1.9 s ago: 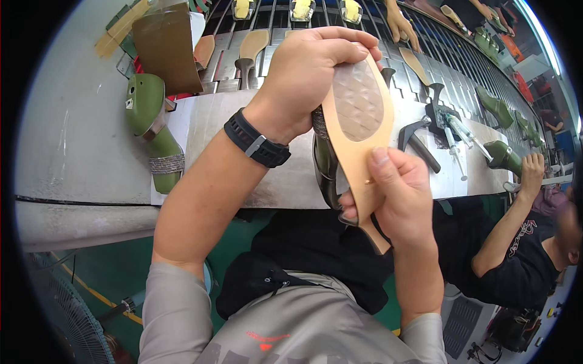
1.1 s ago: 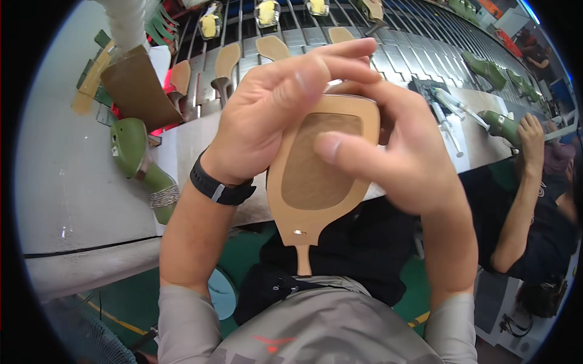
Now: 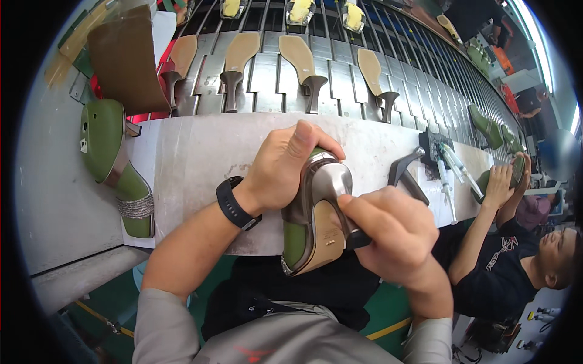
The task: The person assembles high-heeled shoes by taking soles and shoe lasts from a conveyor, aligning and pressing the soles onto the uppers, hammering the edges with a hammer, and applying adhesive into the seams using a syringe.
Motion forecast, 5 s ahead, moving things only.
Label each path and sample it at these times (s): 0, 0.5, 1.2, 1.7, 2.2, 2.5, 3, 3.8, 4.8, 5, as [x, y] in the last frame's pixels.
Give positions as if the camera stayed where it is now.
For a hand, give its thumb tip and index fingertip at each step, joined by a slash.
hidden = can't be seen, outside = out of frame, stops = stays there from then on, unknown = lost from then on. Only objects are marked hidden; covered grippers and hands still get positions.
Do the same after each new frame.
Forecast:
green-lasted high-heeled sandal with tan sole: [314, 214] [305, 215] [323, 223] [323, 216] [319, 213] [321, 216] [321, 218] [297, 213] [289, 220] [305, 236]
left hand: [299, 117]/[334, 160] [297, 119]/[335, 163] [329, 127]/[331, 136] [346, 135]/[338, 143] [346, 138]/[337, 142] [346, 139]/[336, 140] [347, 137]/[335, 142] [275, 188]/[262, 138] [288, 258]/[273, 209] [300, 276]/[285, 229]
right hand: [348, 217]/[345, 195] [332, 207]/[333, 195] [335, 169]/[349, 173] [342, 167]/[361, 171] [321, 184]/[326, 182] [321, 188]/[324, 178] [323, 194]/[329, 169] [313, 201]/[328, 172] [324, 242]/[339, 230] [310, 260]/[300, 241]

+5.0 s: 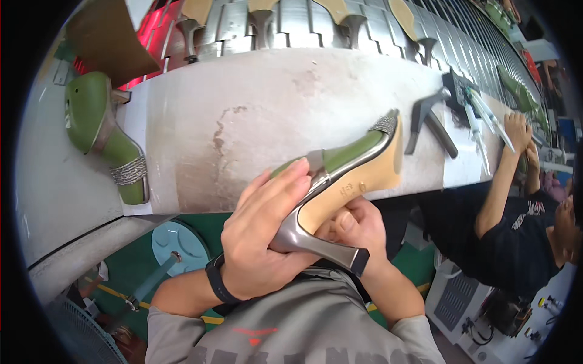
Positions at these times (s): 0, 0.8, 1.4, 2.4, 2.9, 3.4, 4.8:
green-lasted high-heeled sandal with tan sole: [330, 182] [343, 174] [341, 254] [337, 260] [339, 260] [341, 258] [331, 152]
dark cobbler's hammer: [428, 118] [428, 118] [428, 118] [428, 118] [428, 118] [428, 118] [415, 185]
left hand: [325, 234]/[303, 170] [308, 241]/[338, 152] [322, 305]/[313, 227] [314, 313]/[315, 234] [324, 303]/[319, 237] [329, 305]/[319, 236] [327, 169]/[345, 106]
right hand: [337, 212]/[324, 192] [331, 208]/[321, 180] [340, 304]/[316, 257] [321, 311]/[315, 262] [337, 303]/[320, 249] [335, 304]/[320, 255] [385, 178]/[391, 153]

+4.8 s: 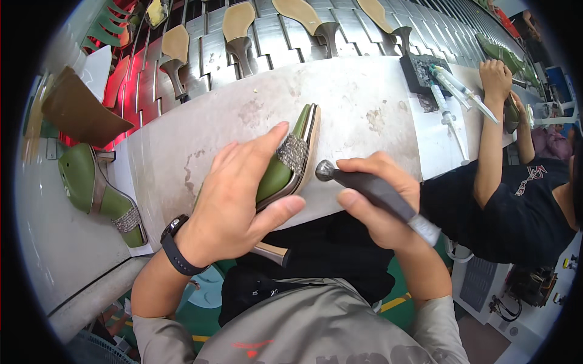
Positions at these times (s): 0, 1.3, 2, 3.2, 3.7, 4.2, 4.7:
green-lasted high-heeled sandal with tan sole: [278, 177] [278, 169] [288, 177] [267, 178] [267, 177] [273, 178] [286, 168]
dark cobbler's hammer: [375, 193] [375, 141] [368, 212] [295, 260] [289, 262] [280, 270] [375, 181]
left hand: [279, 194]/[282, 129] [294, 180]/[292, 131] [287, 140]/[293, 133] [254, 177]/[254, 151] [255, 175]/[252, 148] [256, 171]/[254, 148] [303, 191]/[284, 107]
right hand: [344, 191]/[346, 163] [334, 169]/[320, 135] [321, 214]/[319, 181] [277, 256]/[278, 232] [277, 254]/[271, 228] [271, 258]/[264, 239] [359, 181]/[361, 151]

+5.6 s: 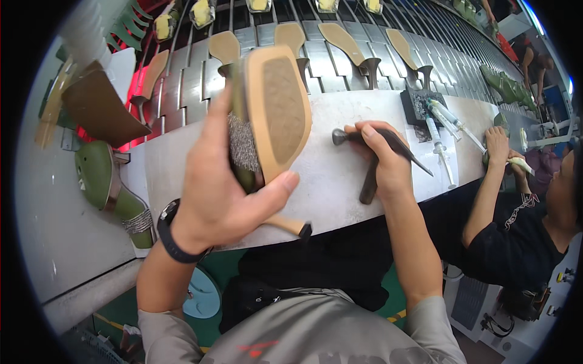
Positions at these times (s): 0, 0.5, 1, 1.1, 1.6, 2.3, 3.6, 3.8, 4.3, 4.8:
green-lasted high-heeled sandal with tan sole: [264, 136] [277, 202] [246, 232] [252, 235] [249, 212] [248, 211] [251, 208] [257, 208] [260, 215] [250, 211]
dark cobbler's hammer: [381, 150] hidden outside [322, 344] [321, 262] [262, 276] [267, 259] [269, 220] [216, 145] [185, 149]
left hand: [291, 175]/[259, 87] [349, 220]/[353, 156] [317, 281]/[298, 284] [308, 268]/[275, 263] [291, 255]/[265, 244] [279, 251]/[279, 244] [280, 258]/[278, 247] [284, 266]/[282, 255] [289, 272]/[289, 263] [284, 261]/[281, 256]
right hand: [365, 128]/[358, 125] [359, 338]/[382, 288] [345, 348]/[344, 312] [334, 306]/[330, 276] [330, 256]/[319, 237] [308, 283]/[300, 261] [308, 289]/[312, 262] [315, 261]/[313, 238] [282, 195]/[282, 179] [262, 171]/[272, 172]

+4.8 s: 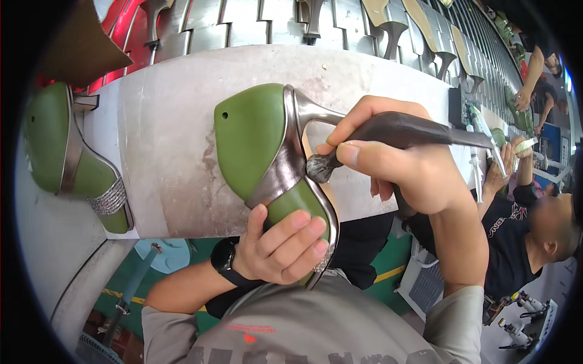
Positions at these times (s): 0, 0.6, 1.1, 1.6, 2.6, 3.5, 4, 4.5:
green-lasted high-heeled sandal with tan sole: [278, 177] [280, 176] [273, 177] [213, 199] [270, 285] outside outside outside
dark cobbler's hammer: [396, 135] [407, 205] [406, 239] [380, 166] [364, 167] stops
left hand: [313, 243]/[319, 243] [310, 224]/[310, 219] [309, 222]/[304, 215] [194, 283]/[154, 197] [102, 249]/[175, 210] [196, 170]/[213, 142] [247, 208]/[244, 194] [235, 217]/[234, 213]
right hand: [346, 146]/[342, 144] [374, 214]/[370, 193] [380, 253]/[381, 220] [387, 177]/[396, 142] [340, 311]/[314, 236] [319, 15]/outside outside [463, 63]/[467, 59]

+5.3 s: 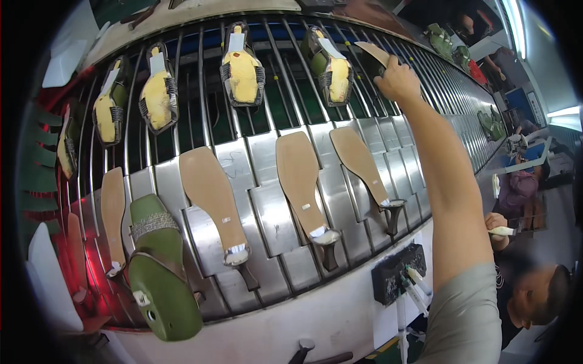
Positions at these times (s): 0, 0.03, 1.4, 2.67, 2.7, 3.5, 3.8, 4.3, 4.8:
tan sole with metallic high heel: [383, 60] [386, 59] outside outside stops
right hand: [378, 74]/[394, 60] [382, 77]/[399, 63] outside outside outside outside outside outside outside

